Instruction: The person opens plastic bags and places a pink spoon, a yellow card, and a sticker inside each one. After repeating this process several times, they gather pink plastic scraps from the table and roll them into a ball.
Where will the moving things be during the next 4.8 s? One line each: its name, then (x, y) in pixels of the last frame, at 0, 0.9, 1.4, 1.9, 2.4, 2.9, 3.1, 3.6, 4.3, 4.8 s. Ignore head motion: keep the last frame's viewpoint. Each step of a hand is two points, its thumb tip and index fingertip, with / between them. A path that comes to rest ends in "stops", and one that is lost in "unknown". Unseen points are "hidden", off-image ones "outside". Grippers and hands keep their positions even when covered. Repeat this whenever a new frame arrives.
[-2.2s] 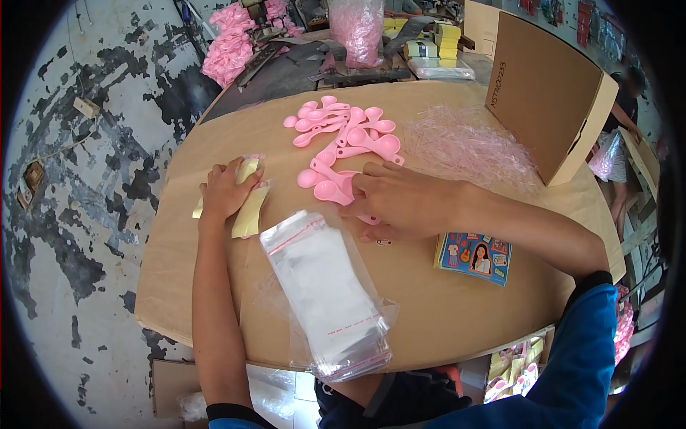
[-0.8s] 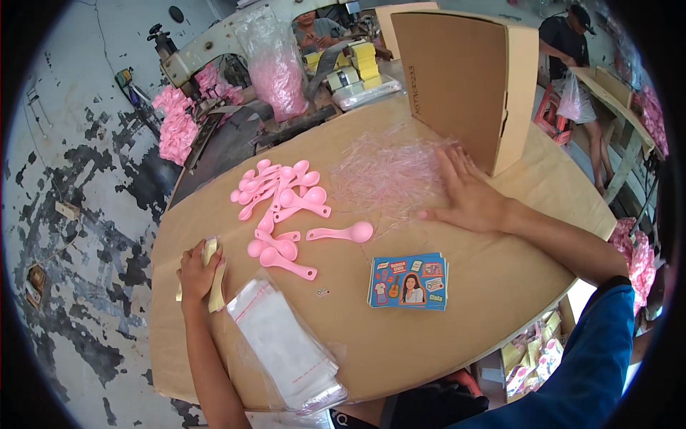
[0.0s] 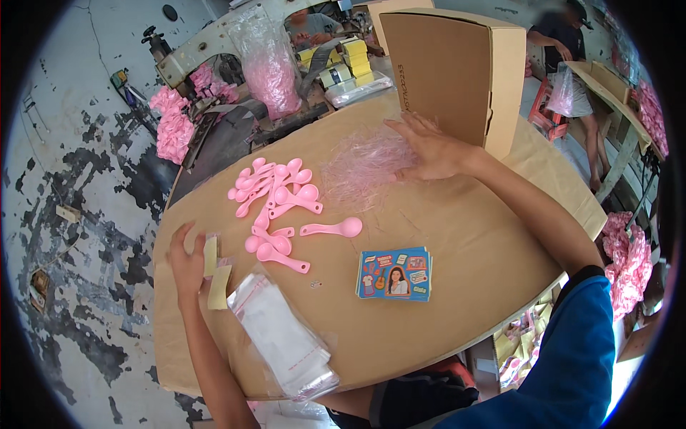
pink plastic scraps: (367, 163) (374, 159) (396, 151) (393, 163) (384, 168) (387, 169) (383, 170) (383, 161) (371, 114) (384, 132)
left hand: (206, 228)/(197, 219) (363, 167)/(323, 161) (394, 139)/(386, 139) (397, 151)/(388, 155) (391, 162)/(395, 159) (398, 159)/(400, 161) (395, 139)/(392, 153) (388, 129)/(371, 141) (354, 102)/(362, 101) (372, 97)/(376, 106)
right hand: (396, 178)/(391, 120) (393, 188)/(393, 123) (395, 177)/(382, 119) (396, 162)/(387, 148) (389, 176)/(378, 140) (392, 169)/(385, 151) (394, 170)/(388, 154) (406, 155)/(398, 145) (360, 129)/(350, 112) (374, 97)/(361, 102)

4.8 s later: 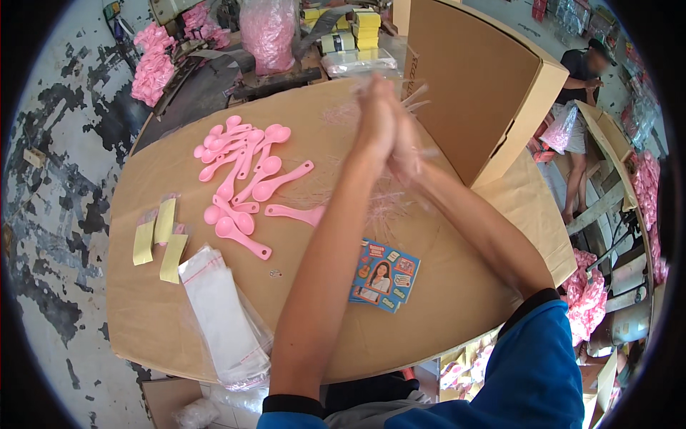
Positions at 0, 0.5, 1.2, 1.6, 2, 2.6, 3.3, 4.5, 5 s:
pink plastic scraps: (389, 120) (406, 120) (375, 133) (390, 123) (390, 132) (390, 170) (374, 174) (395, 107) (403, 103)
left hand: (385, 77)/(385, 87) (394, 74)/(392, 79) (371, 84)/(388, 89) (378, 91)/(393, 98) (379, 97)/(376, 121) (399, 131)/(369, 117) (361, 173)/(353, 150) (377, 58)/(391, 65) (397, 55)/(408, 69)
right hand: (390, 79)/(369, 77) (417, 65)/(381, 80) (400, 70)/(362, 87) (397, 77)/(373, 82) (388, 93)/(390, 97) (394, 150)/(378, 139) (382, 205)/(391, 128) (386, 64)/(376, 59) (410, 55)/(375, 69)

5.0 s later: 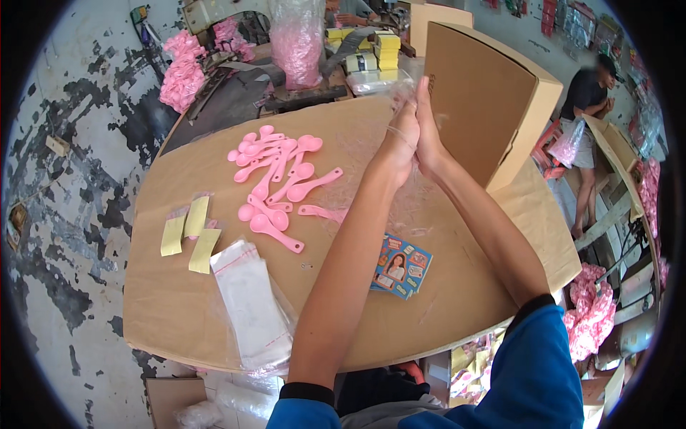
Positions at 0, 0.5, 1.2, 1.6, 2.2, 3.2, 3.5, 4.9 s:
pink plastic scraps: (414, 120) (411, 117) (400, 138) (396, 161) (398, 176) (392, 162) stops
left hand: (409, 80)/(417, 91) (394, 76)/(398, 86) (397, 99)/(408, 106) (384, 97)/(383, 124) (406, 138)/(383, 118) (366, 154)/(360, 142) (371, 157)/(371, 147) (310, 164)/(308, 167)
right hand: (419, 80)/(389, 91) (411, 81)/(386, 87) (397, 98)/(395, 104) (400, 106)/(416, 126) (416, 131)/(397, 111) (365, 137)/(354, 118) (376, 137)/(368, 126) (349, 205)/(328, 203)

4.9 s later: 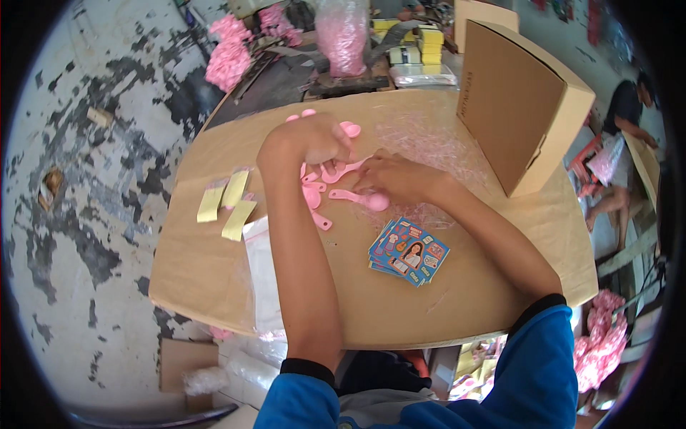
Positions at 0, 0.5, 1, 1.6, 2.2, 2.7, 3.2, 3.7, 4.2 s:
left hand: (344, 148)/(343, 151) (319, 174)/(331, 172) (322, 197)/(337, 194) (313, 189)/(318, 188) (311, 191)/(321, 189) (301, 190)/(325, 184) stops
right hand: (380, 191)/(360, 187) (375, 184)/(370, 184) (367, 204)/(358, 200) (368, 211)/(338, 212) (434, 192)/(414, 189) (436, 206)/(418, 201) (396, 218)/(385, 225) (464, 277)/(450, 275) (478, 276)/(467, 270)

